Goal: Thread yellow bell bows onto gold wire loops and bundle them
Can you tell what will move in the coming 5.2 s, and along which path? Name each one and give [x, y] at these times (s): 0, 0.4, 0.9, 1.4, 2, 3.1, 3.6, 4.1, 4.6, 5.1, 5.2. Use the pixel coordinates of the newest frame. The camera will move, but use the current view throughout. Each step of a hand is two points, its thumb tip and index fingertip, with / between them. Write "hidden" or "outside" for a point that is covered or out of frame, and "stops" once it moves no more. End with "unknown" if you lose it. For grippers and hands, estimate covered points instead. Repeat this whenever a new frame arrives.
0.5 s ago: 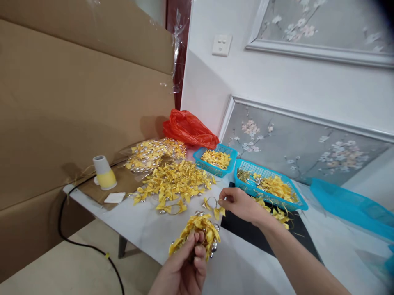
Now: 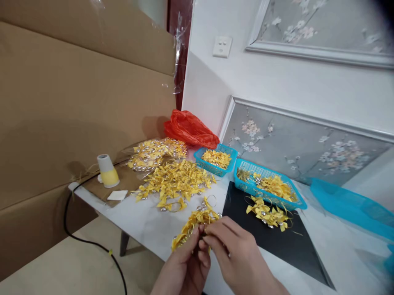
bundle of yellow bell bows: [196, 225] [198, 228] [194, 231] [196, 226] [196, 228] [197, 230] [189, 232] [190, 239] [193, 237] stops
yellow bell bow with gold loop: [182, 205] [182, 205] [182, 205] [182, 205] [182, 205] [182, 205] [182, 205] [182, 205] [182, 205] [181, 203] [190, 196]
left hand: [197, 232]/[201, 225] [203, 235]/[205, 230] [203, 236]/[204, 232] [192, 236]/[195, 227] [194, 235]/[197, 225] [196, 235]/[200, 227] [194, 235]/[193, 228] [197, 234]/[199, 229] [192, 240]/[195, 235] [196, 241]/[198, 243] [196, 240]/[200, 244]
right hand: [211, 234]/[203, 238] [217, 244]/[200, 238] [211, 241]/[199, 237] [214, 196]/[214, 200] [215, 198]/[216, 204] [210, 215]/[213, 221] [196, 237]/[193, 236] [209, 233]/[182, 220] [181, 208]/[179, 209] [180, 203]/[181, 203] [189, 195]/[191, 198]

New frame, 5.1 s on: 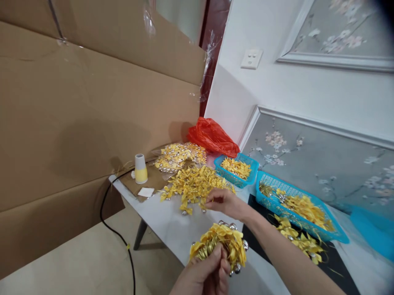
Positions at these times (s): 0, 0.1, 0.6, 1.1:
bundle of yellow bell bows: [220, 243] [221, 244] [223, 239] [229, 243]
yellow bell bow with gold loop: [204, 205] [214, 199] [243, 215] hidden
left hand: [220, 247]/[224, 250] [221, 246]/[227, 251] [223, 244]/[227, 239] [229, 245]/[232, 242]
right hand: [204, 205]/[204, 205] [213, 198]/[215, 202] [252, 199]/[252, 209] [242, 244]/[238, 253]

